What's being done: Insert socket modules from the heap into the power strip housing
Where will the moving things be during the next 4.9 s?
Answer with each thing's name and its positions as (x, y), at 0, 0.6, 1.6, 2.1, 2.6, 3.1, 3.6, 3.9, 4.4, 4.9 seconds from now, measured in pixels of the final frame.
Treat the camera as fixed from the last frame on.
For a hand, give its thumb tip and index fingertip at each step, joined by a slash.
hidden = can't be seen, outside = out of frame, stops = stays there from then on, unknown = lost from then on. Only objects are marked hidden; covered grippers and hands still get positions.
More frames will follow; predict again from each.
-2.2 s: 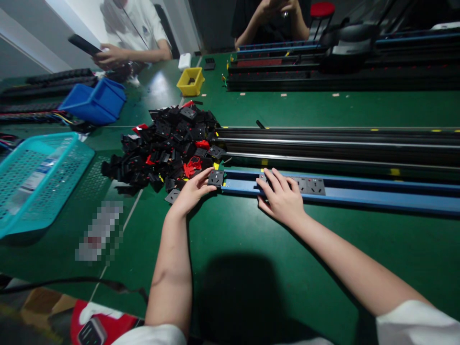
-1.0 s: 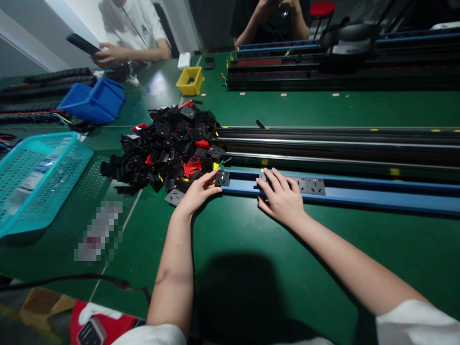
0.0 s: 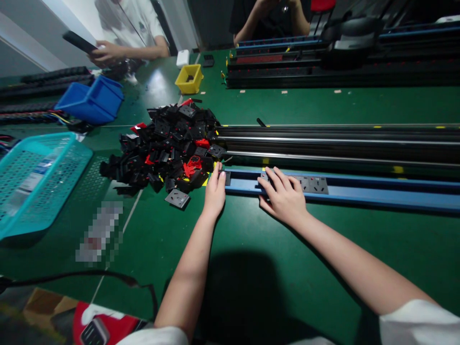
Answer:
dark gray socket module: (225, 178) (225, 179) (230, 178) (237, 179) (251, 181) (253, 181) (253, 180) (253, 180) hidden hidden
dark gray socket module: (320, 185) (320, 185) (320, 185) (320, 185) (320, 185) (320, 185) (320, 185) (320, 185) (328, 187) (336, 187)
dark gray socket module: (305, 184) (305, 184) (305, 184) (305, 184) (305, 184) (305, 184) (305, 184) (305, 184) (310, 186) (317, 185)
dark gray socket module: hidden hidden hidden hidden hidden hidden hidden (285, 182) (291, 184) (299, 184)
dark gray socket module: (268, 180) (268, 180) (268, 180) (268, 180) (268, 180) (268, 180) (268, 180) (268, 180) (275, 182) (282, 182)
left hand: (223, 172)/(220, 161) (226, 174)/(220, 161) (230, 177)/(225, 171) (233, 178)/(229, 183) (254, 202)/(246, 176) (252, 195)/(248, 174) (242, 190)/(233, 172) (214, 172)/(215, 168) (217, 173)/(219, 170) (219, 174)/(219, 172)

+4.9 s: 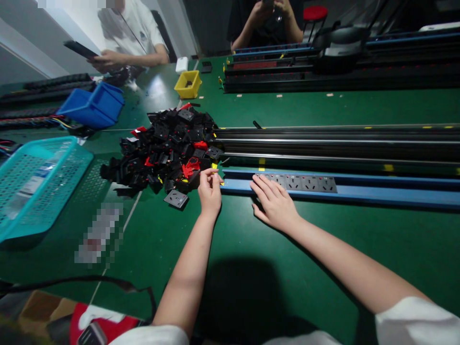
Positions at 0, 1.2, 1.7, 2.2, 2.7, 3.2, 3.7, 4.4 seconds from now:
left hand: (216, 174)/(217, 172) (207, 179)/(201, 171) (207, 178)/(204, 173) (204, 178)/(200, 174) (204, 176)/(200, 174) (208, 175)/(205, 174) (210, 176)/(208, 173) (208, 175)/(204, 167)
right hand: (256, 204)/(250, 183) (255, 204)/(250, 183) (252, 197)/(247, 183) (244, 190)/(243, 187) (242, 193)/(238, 189) (244, 194)/(246, 169) stops

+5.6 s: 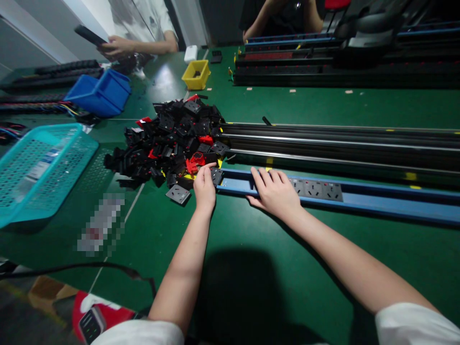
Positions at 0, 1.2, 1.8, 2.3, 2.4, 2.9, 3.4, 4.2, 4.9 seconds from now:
dark gray socket module: (216, 176) (219, 177) (221, 178) (217, 177) (217, 177) (221, 177) (226, 179) (245, 181) (247, 181)
left hand: (208, 167)/(215, 165) (211, 169)/(219, 165) (217, 172)/(218, 165) (225, 173)/(220, 165) (222, 172)/(219, 165) (218, 171)/(219, 164) (226, 174)/(222, 169) (237, 181)/(235, 182) (239, 183)/(242, 176)

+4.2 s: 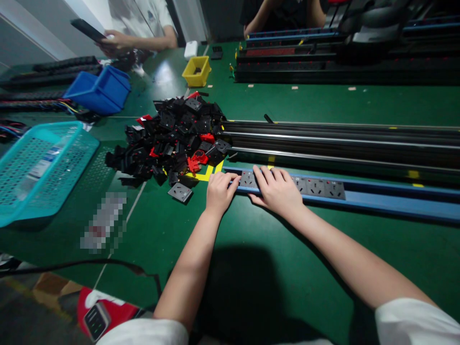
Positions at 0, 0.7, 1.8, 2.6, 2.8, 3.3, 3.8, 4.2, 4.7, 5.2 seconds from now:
dark gray socket module: (247, 179) (249, 179) (251, 178) (255, 177) stops
dark gray socket module: (335, 190) (335, 190) (335, 189) (342, 190) (349, 191) stops
dark gray socket module: (316, 187) (316, 187) (316, 187) (322, 188) (329, 189) stops
dark gray socket module: (300, 185) (300, 185) (299, 185) (304, 185) (310, 187) stops
dark gray socket module: hidden hidden (281, 182) (286, 182) (293, 184) stops
left hand: (239, 179)/(237, 180) (241, 181)/(244, 174) (216, 164)/(221, 166) (209, 164)/(214, 166) (207, 164)/(212, 166) (207, 164)/(212, 166) (208, 165)/(213, 166) (204, 165)/(209, 161) (212, 165)/(214, 157) (212, 164)/(214, 159)
right hand: (253, 191)/(256, 167) (253, 192)/(256, 167) (254, 196)/(238, 181) (251, 196)/(242, 180) (252, 194)/(247, 181) (251, 193)/(250, 181) (251, 192)/(250, 181) (251, 194)/(249, 181) stops

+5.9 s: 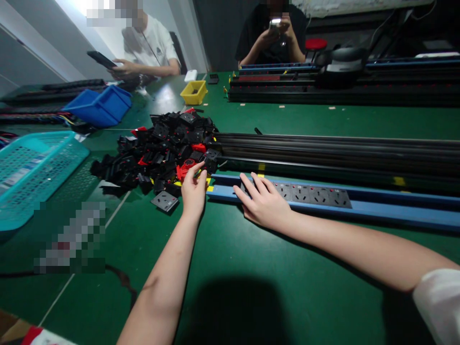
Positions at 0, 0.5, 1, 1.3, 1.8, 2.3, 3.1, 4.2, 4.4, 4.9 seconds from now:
dark gray socket module: (201, 172) (199, 175) (200, 174) (200, 180) (204, 182) (205, 182) (208, 183) (210, 183) stops
left hand: (207, 171)/(204, 163) (205, 173)/(202, 168) (194, 169)/(192, 161) (188, 169)/(200, 170) (196, 172)/(204, 175) (194, 172)/(203, 175) (198, 172)/(210, 172) (200, 172)/(212, 173) (204, 173)/(211, 172) (210, 175)/(212, 171)

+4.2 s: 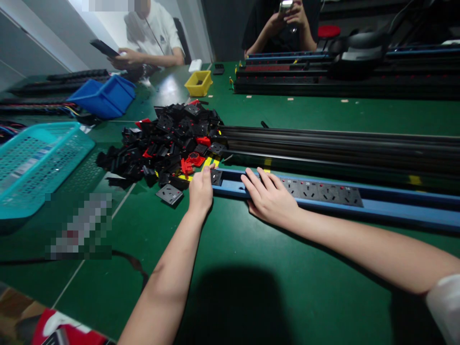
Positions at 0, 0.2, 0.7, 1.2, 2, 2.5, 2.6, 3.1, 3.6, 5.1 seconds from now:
dark gray socket module: hidden hidden hidden hidden hidden hidden hidden hidden (269, 183) (300, 189)
dark gray socket module: (215, 177) (215, 177) (217, 178) (222, 179) (234, 180) (235, 180) (236, 180) (235, 180) (235, 179) hidden
dark gray socket module: (351, 196) (351, 196) (351, 196) (351, 196) (351, 196) (351, 196) (351, 196) (351, 196) (351, 196) (389, 202)
dark gray socket module: (329, 193) (329, 193) (329, 193) (329, 193) (329, 193) (329, 193) (329, 193) (329, 193) (329, 193) (364, 199)
dark gray socket module: (308, 190) (308, 190) (308, 190) (308, 190) (308, 190) (308, 190) (308, 190) (308, 190) (308, 190) (342, 195)
dark gray socket module: (290, 187) (290, 187) (290, 187) (290, 187) (290, 187) (290, 187) (290, 187) (290, 187) (290, 187) (320, 192)
left hand: (205, 166)/(217, 167) (209, 167)/(216, 166) (216, 170)/(217, 165) (219, 171)/(212, 177) (227, 174)/(226, 178) (231, 178)/(233, 176) (231, 177)/(233, 176) (229, 178)/(233, 176) (235, 183)/(225, 175) (208, 162)/(209, 158)
right hand: (250, 198)/(242, 176) (250, 198)/(242, 177) (250, 200)/(242, 179) (250, 199)/(242, 178) (250, 199)/(243, 177) (250, 200)/(243, 178) (250, 200)/(243, 178) (251, 200)/(242, 178) (251, 199)/(243, 178) (250, 200)/(245, 189)

